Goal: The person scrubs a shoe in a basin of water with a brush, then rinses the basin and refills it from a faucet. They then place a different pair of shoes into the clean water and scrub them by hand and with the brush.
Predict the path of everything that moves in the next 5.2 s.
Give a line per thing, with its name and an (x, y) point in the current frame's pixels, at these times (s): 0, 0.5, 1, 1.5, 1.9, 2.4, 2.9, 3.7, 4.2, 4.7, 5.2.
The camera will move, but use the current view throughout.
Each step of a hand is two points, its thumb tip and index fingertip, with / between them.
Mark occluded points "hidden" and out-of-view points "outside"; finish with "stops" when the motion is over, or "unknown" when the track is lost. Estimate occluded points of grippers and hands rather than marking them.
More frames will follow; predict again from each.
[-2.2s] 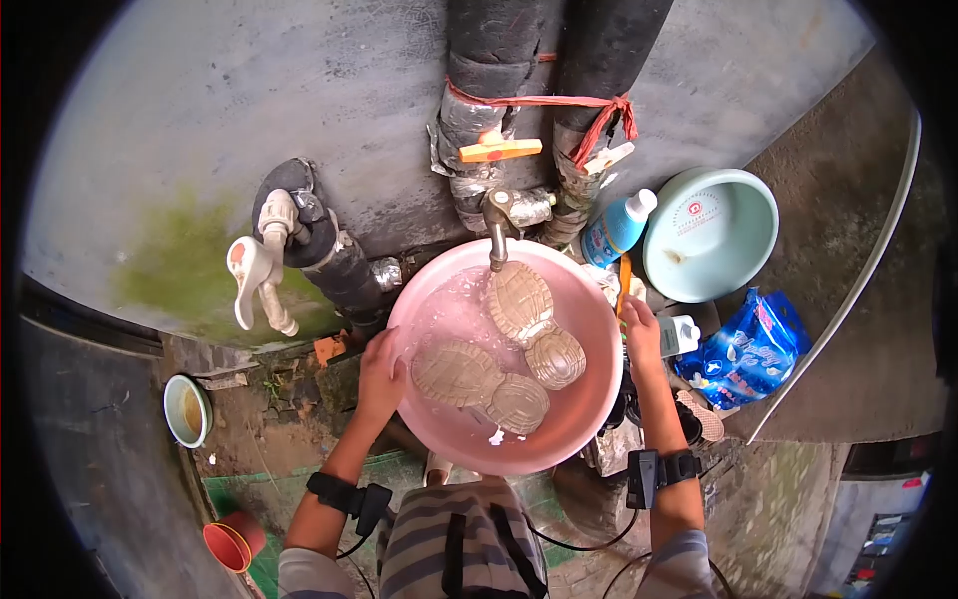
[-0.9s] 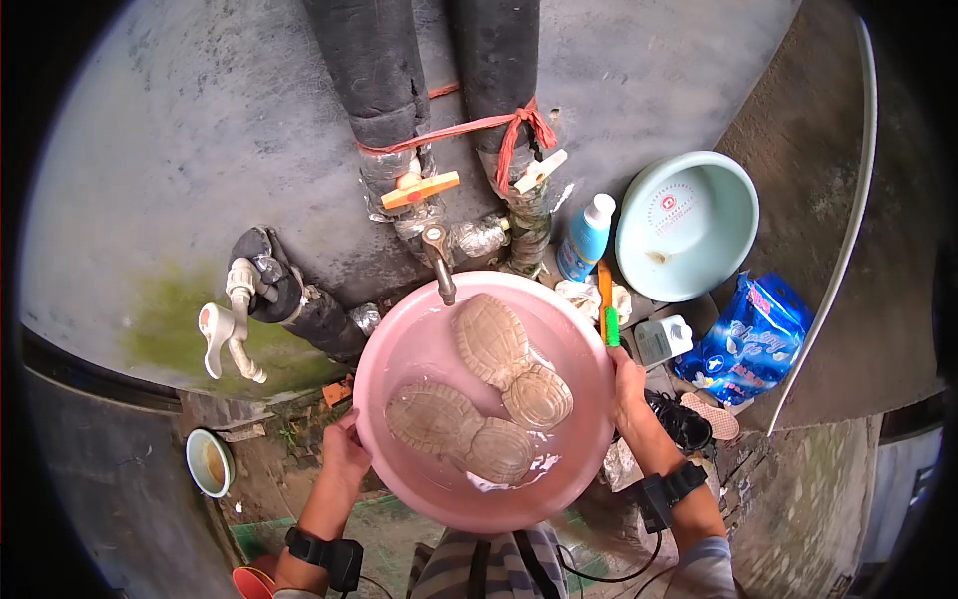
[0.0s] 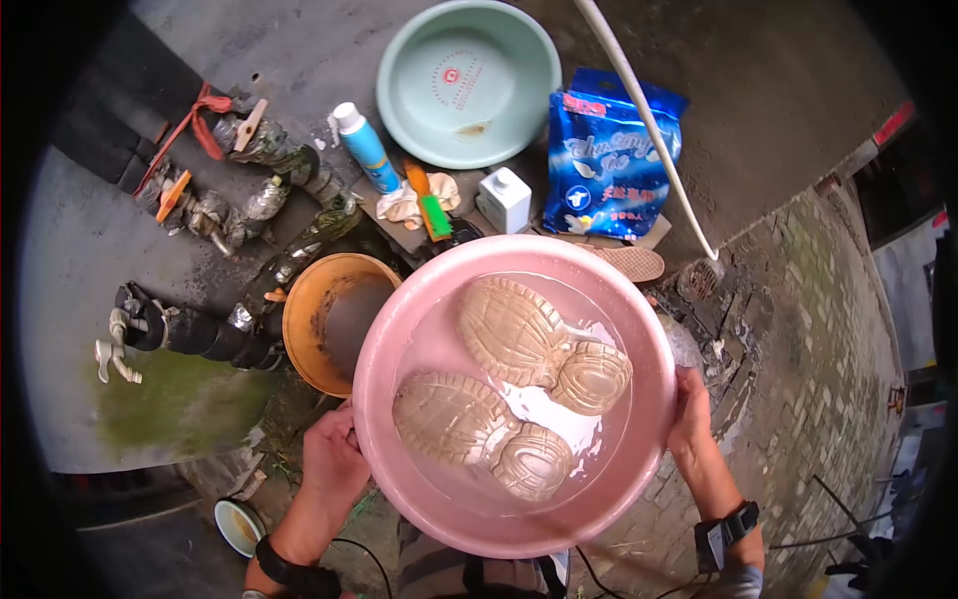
pink plastic basin: (513, 395) (664, 414) (654, 392) (657, 377) (649, 383) stops
grey sneaker with beige sole: (542, 344) (542, 344) (542, 344) (542, 344) (677, 347) (666, 362) (691, 347) (733, 335) (674, 358) stops
grey sneaker with beige sole: (482, 434) (482, 434) (482, 434) (482, 434) (482, 434) (482, 434) (482, 434) (647, 390) (630, 401) (623, 407) (634, 394)
left hand: (350, 411)/(370, 396) (585, 402)/(594, 389) (598, 369)/(602, 359) (611, 357)/(607, 343) (664, 365)/(674, 347) (644, 388)/(649, 364) (646, 362)/(651, 340) (663, 394)/(666, 375) (630, 418)/(640, 396) (631, 417)/(639, 404) (630, 400)/(644, 372)
right hand: (677, 368)/(660, 369) (756, 413)/(747, 415) (732, 400)/(724, 403) (721, 389)/(731, 373) (665, 379)/(677, 347) (659, 386)/(656, 365) (668, 387)/(697, 356) (722, 374)/(747, 351) (671, 383)/(682, 358) (658, 391)/(674, 364) (637, 420)/(659, 390)

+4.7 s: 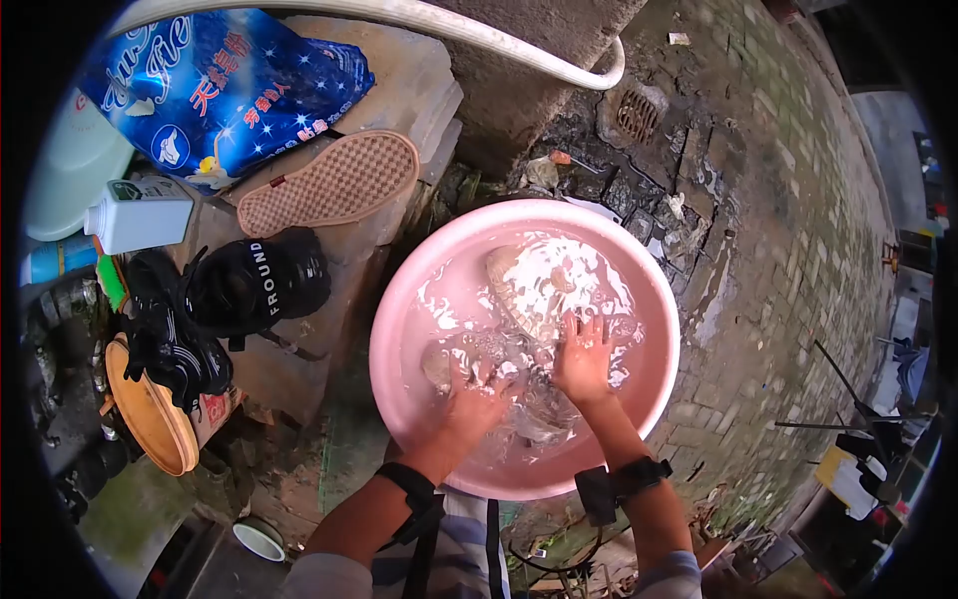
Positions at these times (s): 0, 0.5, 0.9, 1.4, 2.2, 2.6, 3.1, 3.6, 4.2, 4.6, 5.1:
grey sneaker with beige sole: (551, 297) (541, 316) stops
grey sneaker with beige sole: (497, 383) (487, 390) (485, 384) (493, 377) (585, 420) (593, 437) (508, 390) (501, 377) (500, 377) (502, 373) (542, 395)
left hand: (503, 409)/(518, 382) (473, 412)/(486, 360) (474, 389)/(500, 363) (470, 398)/(495, 365) (435, 431)/(471, 426) (491, 433)/(537, 440) (457, 425)/(453, 400) (478, 423)/(502, 365) (497, 388)/(498, 362) (485, 400)/(490, 342) (467, 423)/(473, 385)
right hand: (544, 360)/(570, 305) (495, 438)/(533, 376) (495, 425)/(533, 380) (504, 409)/(532, 372) (542, 497)/(636, 456) (548, 510)/(620, 442) (504, 457)/(544, 389) (506, 420)/(542, 366) (498, 409)/(536, 367) (504, 408)/(547, 358) (527, 464)/(595, 428)

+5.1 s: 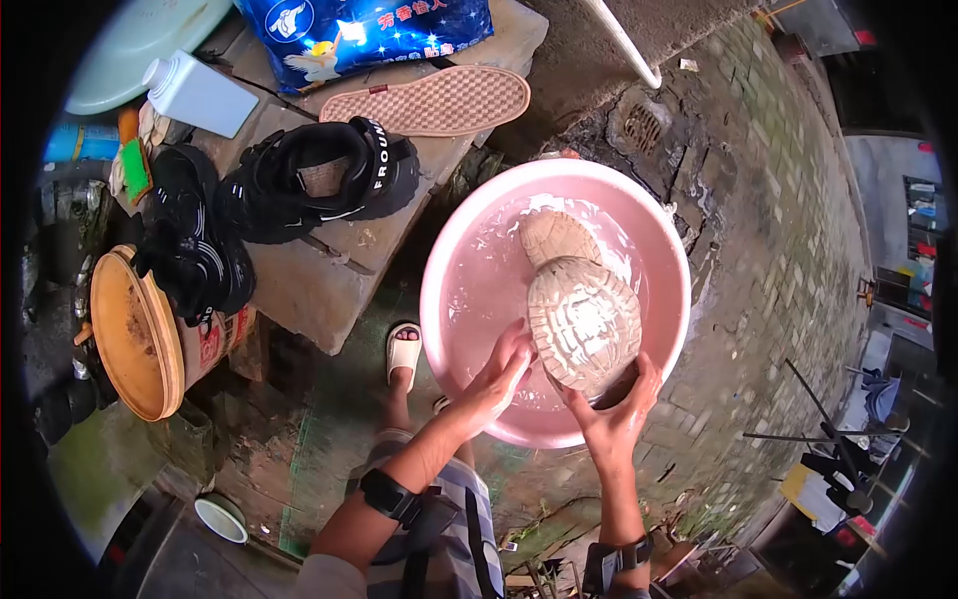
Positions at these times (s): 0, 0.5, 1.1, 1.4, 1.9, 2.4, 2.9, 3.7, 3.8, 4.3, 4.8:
grey sneaker with beige sole: (584, 329) (651, 354) (637, 359) (626, 360) (580, 373) (518, 323) (526, 324) (543, 318) (542, 315) (644, 349) (531, 311)
left hand: (522, 346)/(515, 320) (581, 397)/(588, 382) (582, 395)/(569, 408) (558, 365)/(562, 410) (535, 364)/(549, 356) (504, 380)/(482, 309) (515, 341)/(533, 303) (514, 347)/(530, 288) (519, 352)/(512, 282) (549, 390)/(533, 339) (555, 370)/(500, 322)
right hand: (572, 393)/(638, 353) (634, 396)/(674, 368) (643, 390)/(629, 379) (610, 406)/(636, 366) (565, 434)/(618, 369) (528, 370)/(568, 314) (529, 357)/(561, 309) (539, 354)/(580, 306) (546, 367)/(595, 315) (615, 392)/(679, 363) (523, 413)/(577, 362)

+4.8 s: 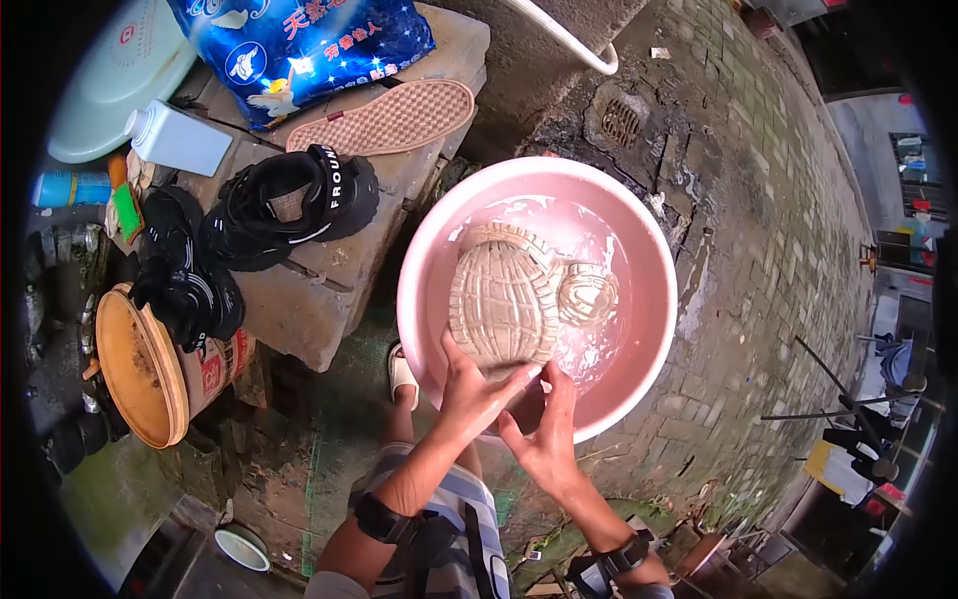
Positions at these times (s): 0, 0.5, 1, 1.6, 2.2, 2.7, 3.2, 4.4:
grey sneaker with beige sole: (551, 274) (541, 260) (559, 290) (547, 300) (566, 297) (639, 322) (664, 330) (636, 323)
grey sneaker with beige sole: (503, 311) (489, 309) (503, 302) (489, 304) (498, 305) (480, 304) (491, 287) (495, 277)
left hand: (533, 368)/(476, 326) (493, 335)/(438, 283) (535, 342)/(504, 274) (531, 347)/(493, 287) (531, 341)/(505, 268) (512, 335)/(488, 272) (524, 345)/(508, 283) (590, 351)/(592, 341)
right hand: (506, 414)/(555, 358) (551, 303)/(567, 236) (539, 342)/(588, 300) (536, 344)/(565, 312) (540, 340)/(591, 310) (605, 364)/(661, 337) (659, 362)/(671, 329) (632, 376)/(668, 310)

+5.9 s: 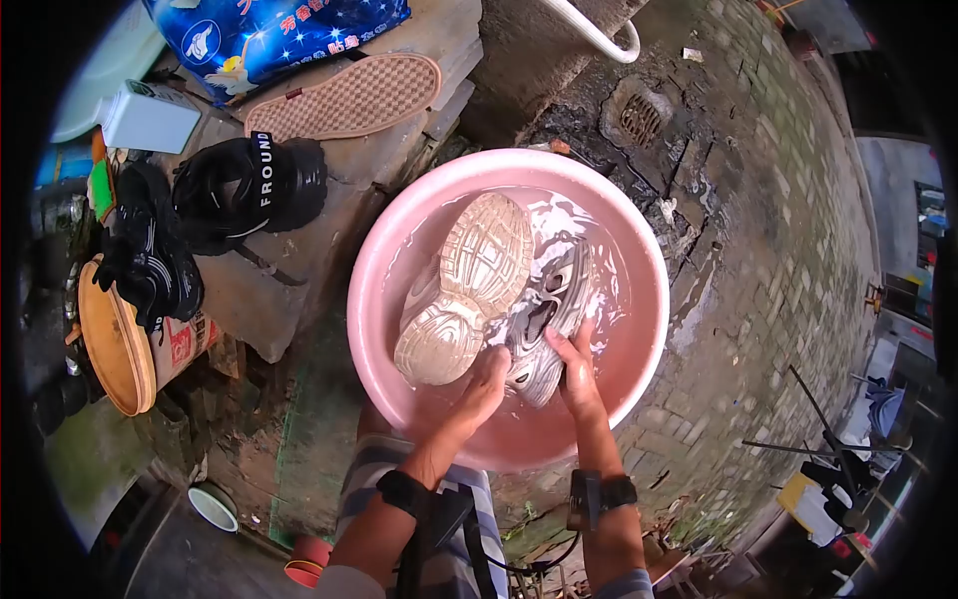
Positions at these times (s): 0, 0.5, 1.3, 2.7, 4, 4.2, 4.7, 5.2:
grey sneaker with beige sole: (551, 319) (539, 334) (531, 331) (561, 340) (555, 327) (565, 330) (606, 385) (615, 431)
left hand: (508, 354)/(504, 341) (489, 369)/(493, 330) (497, 353)/(488, 327) (483, 340)/(489, 352) (513, 368)/(512, 353) (508, 384)/(504, 348) (491, 347)/(514, 319) (580, 357)/(639, 355)
right hand: (548, 337)/(562, 309) (596, 325)/(605, 300) (490, 335)/(498, 311) (504, 387)/(506, 388) (527, 346)/(561, 339) (537, 337)/(608, 323) (565, 425)/(684, 381) (555, 526)/(705, 394)

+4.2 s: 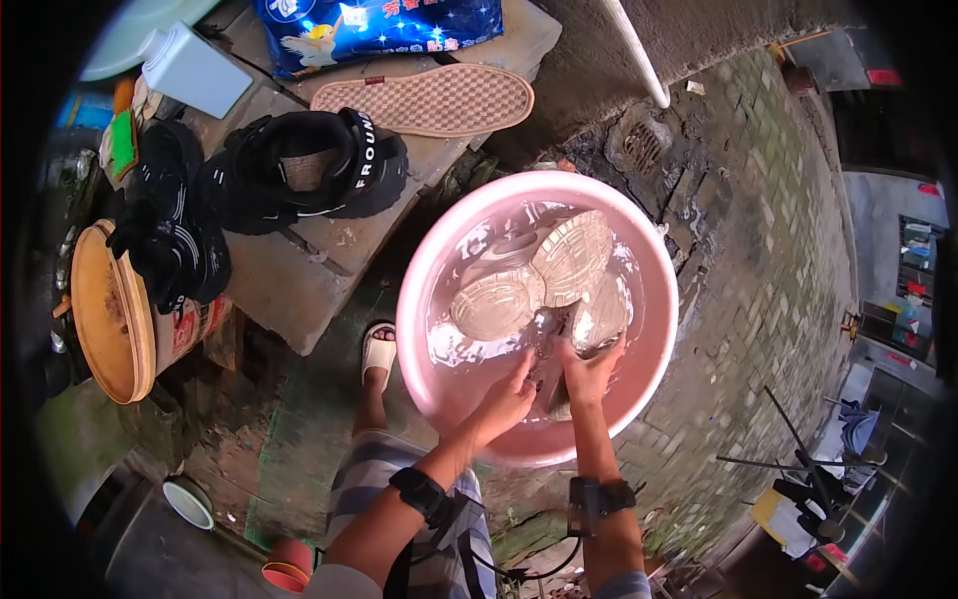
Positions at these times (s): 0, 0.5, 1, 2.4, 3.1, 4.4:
grey sneaker with beige sole: (585, 337) (644, 379) (669, 409) (703, 386) (725, 393) (678, 403)
left hand: (532, 385)/(527, 351) (554, 345)/(563, 322) (652, 348)/(679, 352) (606, 360)/(612, 333) (653, 392)/(661, 417) (613, 384)/(616, 365)
right hand: (561, 342)/(621, 333) (613, 412)/(702, 377) (622, 494)/(733, 378) (741, 386)/(718, 360) (751, 416)/(731, 368) (641, 464)/(720, 389)

